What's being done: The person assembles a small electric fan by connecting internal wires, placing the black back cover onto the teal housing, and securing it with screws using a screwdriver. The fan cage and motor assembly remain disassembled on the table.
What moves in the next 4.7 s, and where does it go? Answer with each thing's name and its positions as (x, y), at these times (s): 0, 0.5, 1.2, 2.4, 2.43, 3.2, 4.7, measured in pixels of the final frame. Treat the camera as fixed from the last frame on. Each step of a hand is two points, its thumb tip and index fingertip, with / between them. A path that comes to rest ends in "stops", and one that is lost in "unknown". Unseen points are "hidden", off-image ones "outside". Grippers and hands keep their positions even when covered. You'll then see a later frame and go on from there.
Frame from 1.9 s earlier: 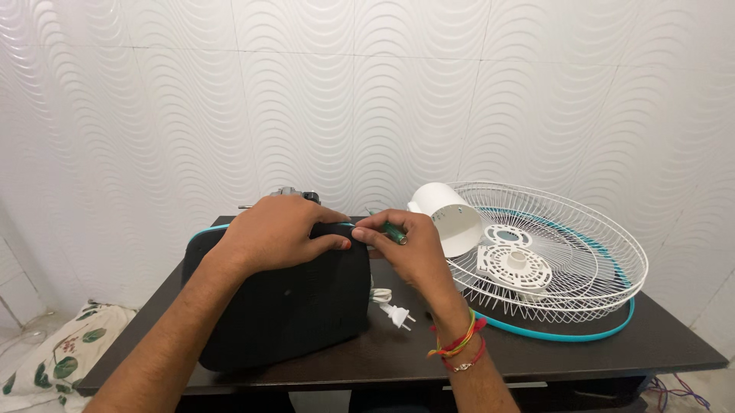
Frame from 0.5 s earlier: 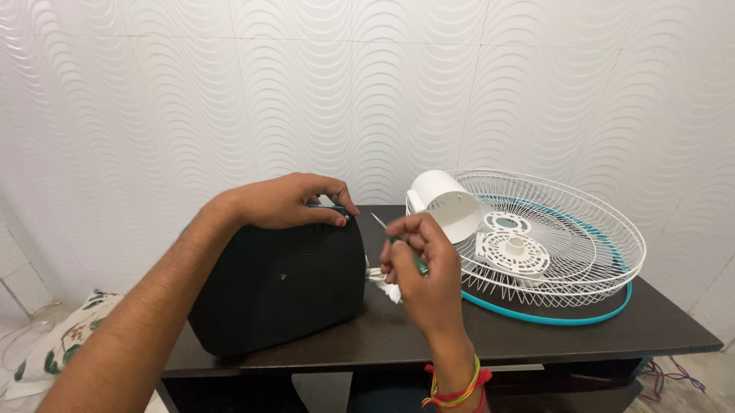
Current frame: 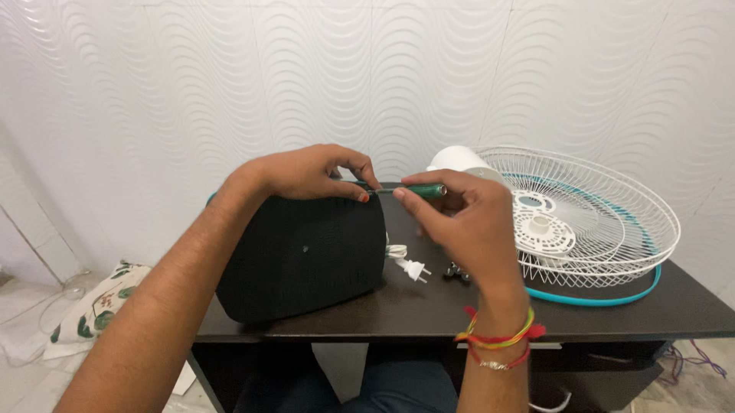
green-handled screwdriver: (413, 190) (400, 222) (400, 218) (404, 216) (404, 216) (392, 204) (392, 209)
right hand: (398, 198)/(402, 184) (395, 228)/(404, 222) (388, 213)/(408, 225) (389, 196)/(404, 211) (387, 196)/(404, 210) (400, 216)/(409, 221) (391, 221)/(401, 221)

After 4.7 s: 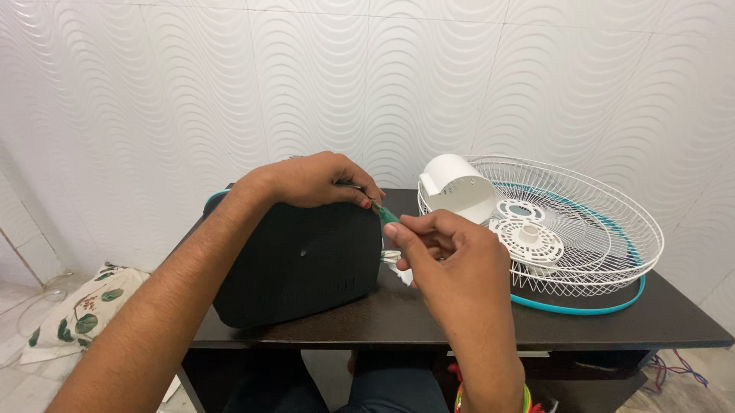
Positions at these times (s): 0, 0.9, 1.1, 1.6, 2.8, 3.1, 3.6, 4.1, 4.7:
right hand: (387, 227)/(397, 227) (403, 209)/(407, 219) (404, 209)/(407, 213) (406, 215)/(409, 222) (397, 227)/(406, 211) (393, 219)/(399, 215) (403, 204)/(407, 238) (401, 221)/(409, 219) (407, 201)/(399, 247)

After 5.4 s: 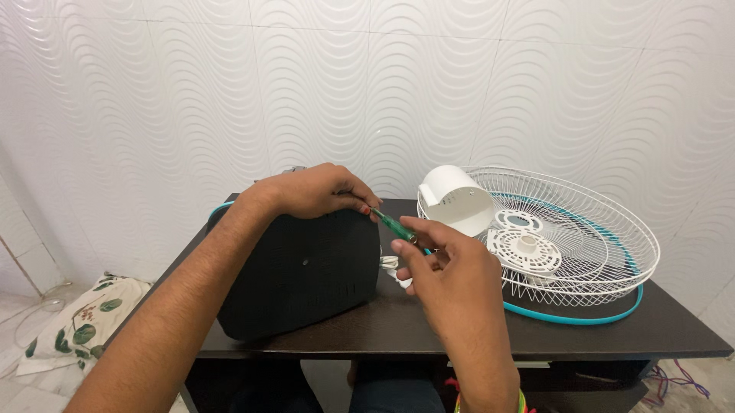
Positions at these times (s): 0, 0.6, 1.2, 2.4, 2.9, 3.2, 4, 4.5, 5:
right hand: (390, 242)/(403, 222) (407, 213)/(401, 260) (403, 234)/(413, 224) (407, 234)/(418, 217) (404, 235)/(414, 214) (404, 236)/(414, 215) (403, 238)/(414, 217) stops

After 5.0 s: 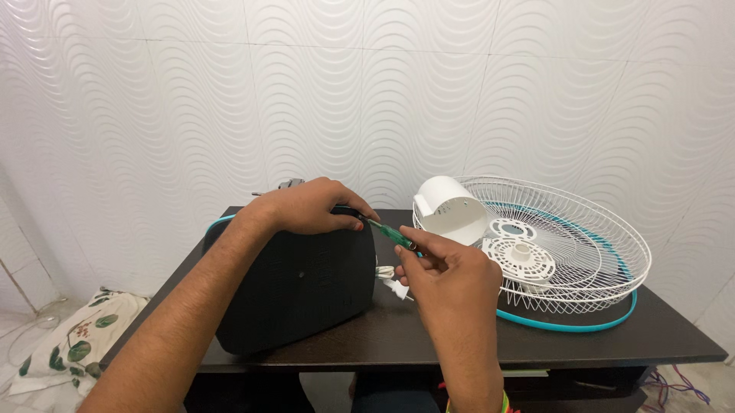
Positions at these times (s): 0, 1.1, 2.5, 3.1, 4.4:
right hand: (400, 250)/(406, 226) (396, 252)/(402, 228) (388, 229)/(395, 252) (399, 222)/(395, 272) (401, 236)/(407, 228)

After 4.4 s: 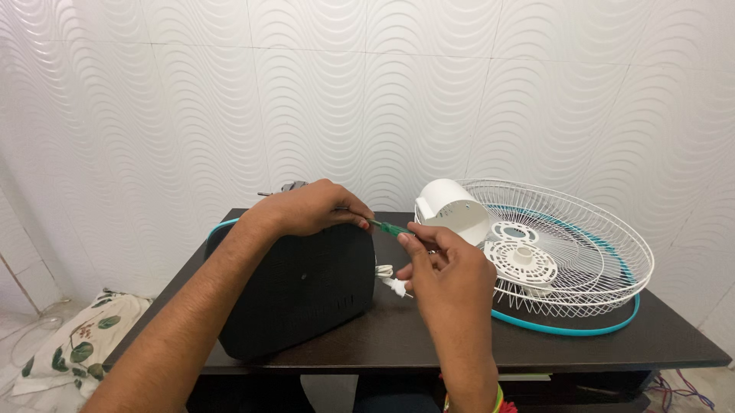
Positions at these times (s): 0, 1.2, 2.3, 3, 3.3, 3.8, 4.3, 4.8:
right hand: (403, 238)/(408, 230) (397, 223)/(394, 264) (395, 242)/(404, 229) (397, 240)/(402, 238) (392, 237)/(396, 235) (394, 245)/(402, 231) stops

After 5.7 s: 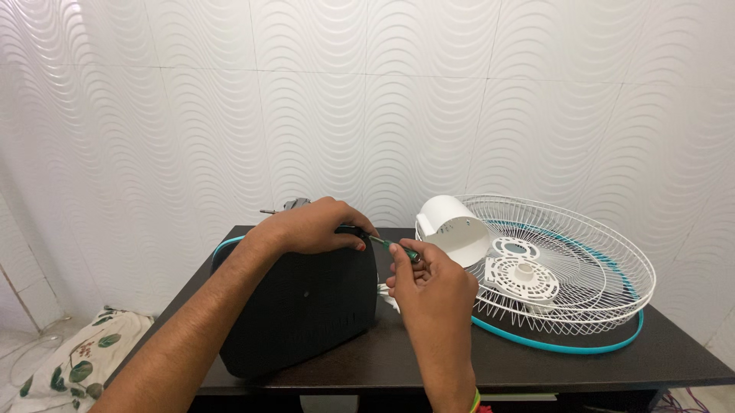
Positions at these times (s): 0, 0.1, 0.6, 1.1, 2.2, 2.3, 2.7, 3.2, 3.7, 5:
green-handled screwdriver: (397, 249) (398, 249) (390, 250) (398, 249) (408, 254) (407, 254) (404, 255) (391, 265) (383, 247) (381, 241)
left hand: (363, 249)/(371, 238) (362, 249)/(372, 239) (364, 247)/(370, 239) (364, 248)/(371, 240) (367, 252)/(375, 241) (368, 253)/(374, 241) (365, 262)/(367, 234) (359, 286)/(332, 250) (364, 290)/(331, 252) (366, 290)/(330, 252)
right hand: (393, 249)/(401, 245) (389, 248)/(399, 243) (394, 245)/(399, 276) (402, 242)/(406, 265) (399, 258)/(411, 246) (398, 259)/(411, 247) (396, 258)/(407, 246) (375, 261)/(385, 248) (383, 257)/(398, 257) (385, 246)/(404, 251)

